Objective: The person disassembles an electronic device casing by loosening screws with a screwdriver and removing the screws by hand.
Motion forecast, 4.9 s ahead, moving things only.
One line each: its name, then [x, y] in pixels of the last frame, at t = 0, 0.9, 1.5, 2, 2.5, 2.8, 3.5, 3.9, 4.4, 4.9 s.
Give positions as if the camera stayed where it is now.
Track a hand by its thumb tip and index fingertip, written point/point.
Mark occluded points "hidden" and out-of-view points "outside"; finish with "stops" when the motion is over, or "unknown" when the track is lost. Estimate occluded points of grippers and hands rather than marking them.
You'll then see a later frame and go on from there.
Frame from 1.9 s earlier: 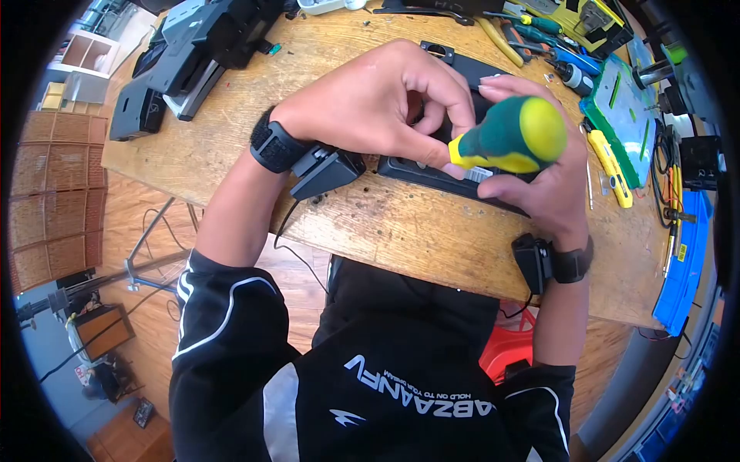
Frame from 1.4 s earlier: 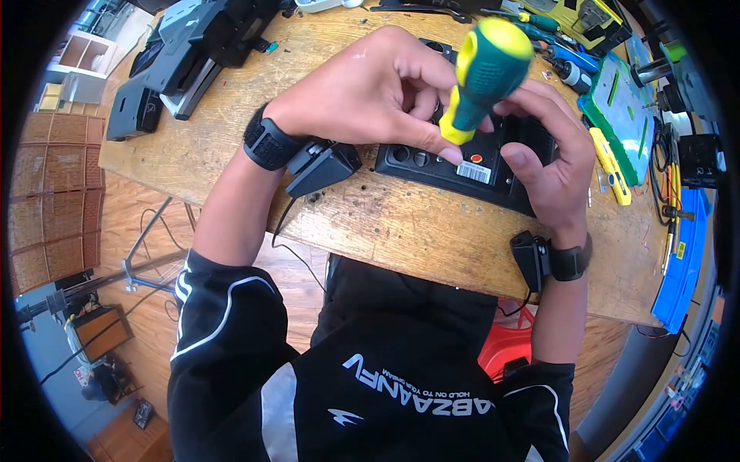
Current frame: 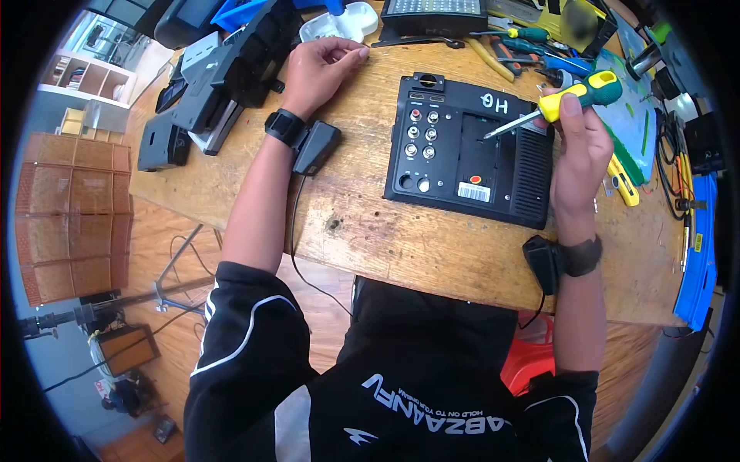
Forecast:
green and yellow screwdriver: [561, 105] [550, 106] [557, 99] [548, 104] [548, 102] [549, 92] [552, 90] [554, 90] [572, 89] [577, 88]
small silver screw: hidden [402, 51] [452, 107] [454, 108] [462, 110] [465, 114] [486, 126] [513, 135] [513, 158] [516, 162]
left hand: [364, 51]/[357, 49] [388, 49]/[388, 53] [447, 112]/[453, 97] [452, 112]/[455, 101] [454, 116]/[458, 97] [460, 123]/[468, 94] [483, 131]/[507, 92] [496, 141]/[523, 95] [491, 143]/[506, 124] [507, 159]/[512, 149]
right hand: [569, 95]/[546, 89] [555, 98]/[538, 95] [566, 96]/[546, 91] [542, 104]/[535, 100] [538, 99]/[533, 99] [538, 101]/[532, 74] [525, 108]/[534, 72] [534, 112]/[547, 84] [548, 102]/[563, 90] [551, 96]/[565, 85]

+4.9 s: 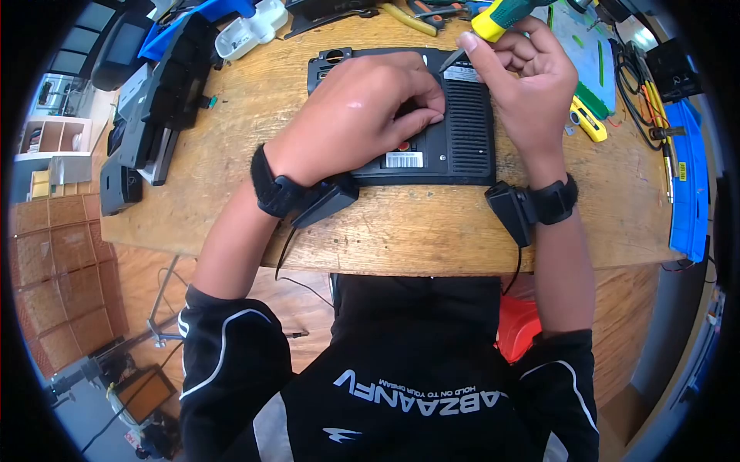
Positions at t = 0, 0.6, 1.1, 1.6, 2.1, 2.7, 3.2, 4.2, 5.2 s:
green and yellow screwdriver: [496, 18] [521, 20] [516, 20] [516, 20] [513, 20] [507, 19] [483, 21] [455, 37] [467, 40]
small silver screw: [444, 117] [434, 84] [423, 54] [426, 54] [425, 56] [428, 62] [437, 79] [438, 84] [437, 87]
left hand: [432, 115]/[436, 103] [397, 49]/[405, 46] [408, 63]/[416, 45] [411, 65]/[418, 48] [410, 61]/[421, 49] [416, 68]/[423, 52] [421, 94]/[439, 55] [424, 80]/[433, 66] [427, 91]/[432, 68]
right hand: [467, 34]/[481, 19] [500, 31]/[500, 8] [492, 31]/[495, 11] [486, 32]/[495, 11] [484, 30]/[493, 10] [476, 33]/[485, 11] [460, 38]/[462, 3] [441, 52]/[461, 25] [443, 59]/[461, 31]

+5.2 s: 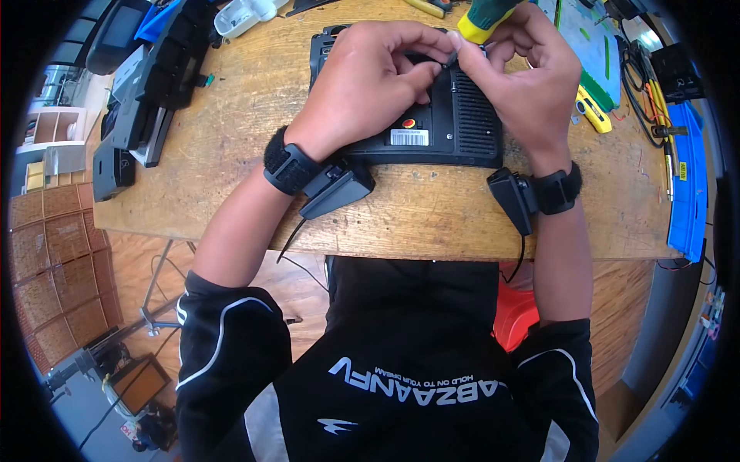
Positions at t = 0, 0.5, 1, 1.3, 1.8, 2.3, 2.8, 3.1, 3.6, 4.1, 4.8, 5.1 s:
green and yellow screwdriver: [480, 20] [507, 18] [496, 24] [493, 22] [488, 25] [503, 18] [485, 18] [477, 20] [461, 22] [460, 23] [465, 25] [472, 31]
small silver screw: [445, 66] hidden hidden hidden [449, 51] [447, 51] [442, 62] [446, 64] hidden hidden hidden hidden
left hand: [436, 69]/[441, 46] [449, 84]/[454, 67] [440, 63]/[431, 57] [436, 60]/[440, 42] [434, 56]/[440, 33] [435, 55]/[441, 32] [435, 65]/[450, 37] [434, 69]/[449, 36] [450, 60]/[445, 43] [444, 53]/[442, 52] [454, 53]/[453, 53] [448, 52]/[452, 50]
right hand: [454, 36]/[473, 11] [478, 21]/[494, 3] [503, 14]/outside [502, 12]/outside [494, 14]/outside [488, 14]/outside [468, 24]/[485, 7] [462, 30]/[475, 12] [445, 38]/[461, 27] [446, 38]/[462, 43] stops

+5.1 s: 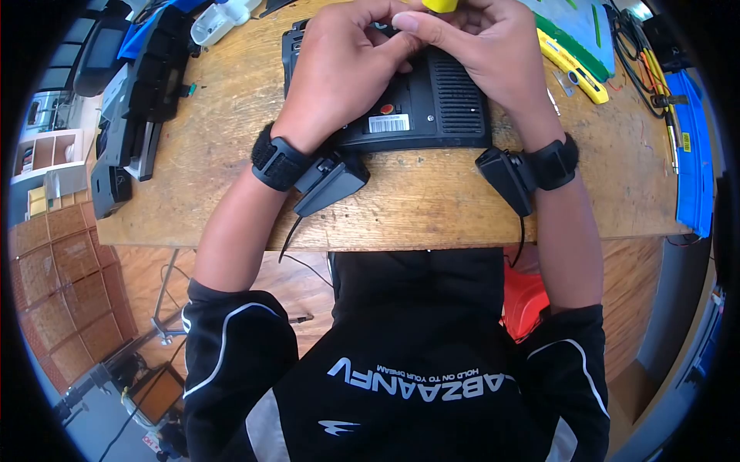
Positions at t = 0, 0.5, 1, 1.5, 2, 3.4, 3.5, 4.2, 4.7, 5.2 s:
green and yellow screwdriver: [439, 5] outside outside outside outside outside outside outside outside outside
left hand: [419, 30]/[423, 28] [420, 30]/[421, 29] [420, 31]/[420, 19] [416, 33]/[408, 25] [427, 31]/[415, 28] [416, 27]/[405, 35] [422, 30]/[410, 36] [416, 25]/[421, 21] [412, 13]/[396, 20] [429, 32]/[418, 19]
right hand: [410, 12]/[427, 15] [410, 13]/[419, 9] [408, 16]/[423, 7] [421, 21]/[437, 17] [677, 366]/[687, 357] [586, 405]/[585, 413] [562, 309]/[564, 292] outside [414, 7]/outside [417, 21]/outside

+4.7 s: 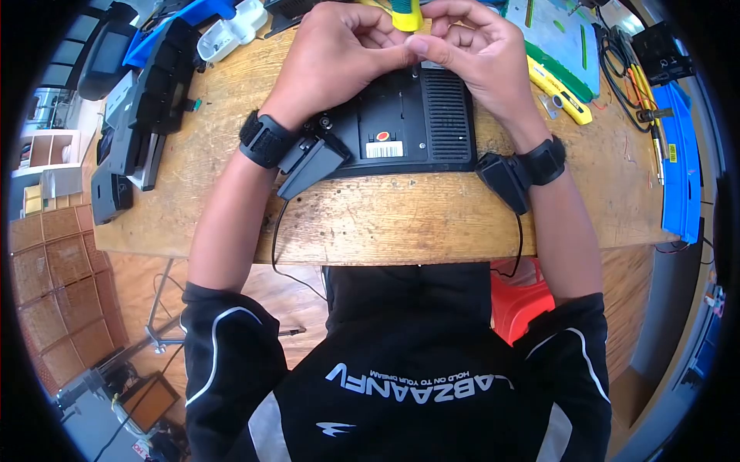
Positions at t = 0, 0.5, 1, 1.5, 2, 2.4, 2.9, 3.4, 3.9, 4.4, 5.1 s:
green and yellow screwdriver: [406, 15] [434, 25] [417, 24] [410, 21] [418, 18] [420, 16] [412, 21] [413, 20] [414, 23] [424, 22] [459, 1]
left hand: [409, 47]/[394, 53] [424, 66]/[415, 52] [413, 67]/[410, 57] [418, 67]/[409, 60] [418, 70]/[414, 59] stops
right hand: [411, 42]/[416, 17] [413, 56]/[410, 25] [405, 59]/[411, 31] [412, 55]/[410, 13] [413, 53]/[412, 18] [416, 55]/[412, 20] [410, 54]/[410, 11] [409, 54]/[408, 14] [411, 54]/[407, 16] [413, 48]/[407, 14] [445, 14]/outside

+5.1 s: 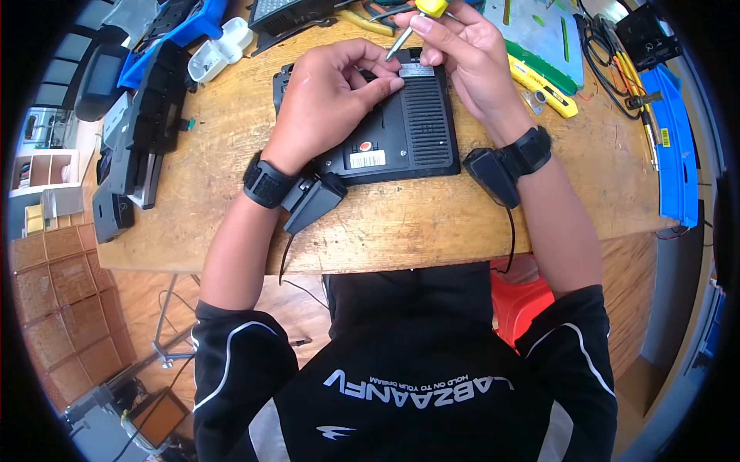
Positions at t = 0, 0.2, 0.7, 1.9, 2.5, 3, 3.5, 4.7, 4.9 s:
green and yellow screwdriver: [430, 7] [432, 7] [431, 9] [433, 2] [406, 22] [385, 43] [344, 116] [290, 132] [283, 139]
left hand: [394, 84]/[390, 69] [393, 82]/[389, 70] [394, 86]/[392, 77] [241, 71]/[239, 63] [221, 44]/[220, 86] [294, 91]/[246, 113] [323, 115]/[302, 125] [314, 163]/[304, 141] [311, 164]/[309, 137]
right hand: [417, 21]/outside [417, 19]/outside [415, 20]/[409, 3] [411, 27]/[405, 3] [380, 54]/[389, 25] [358, 85]/[367, 47] [333, 159]/[329, 116] [318, 167]/[305, 122] [311, 170]/[304, 123]

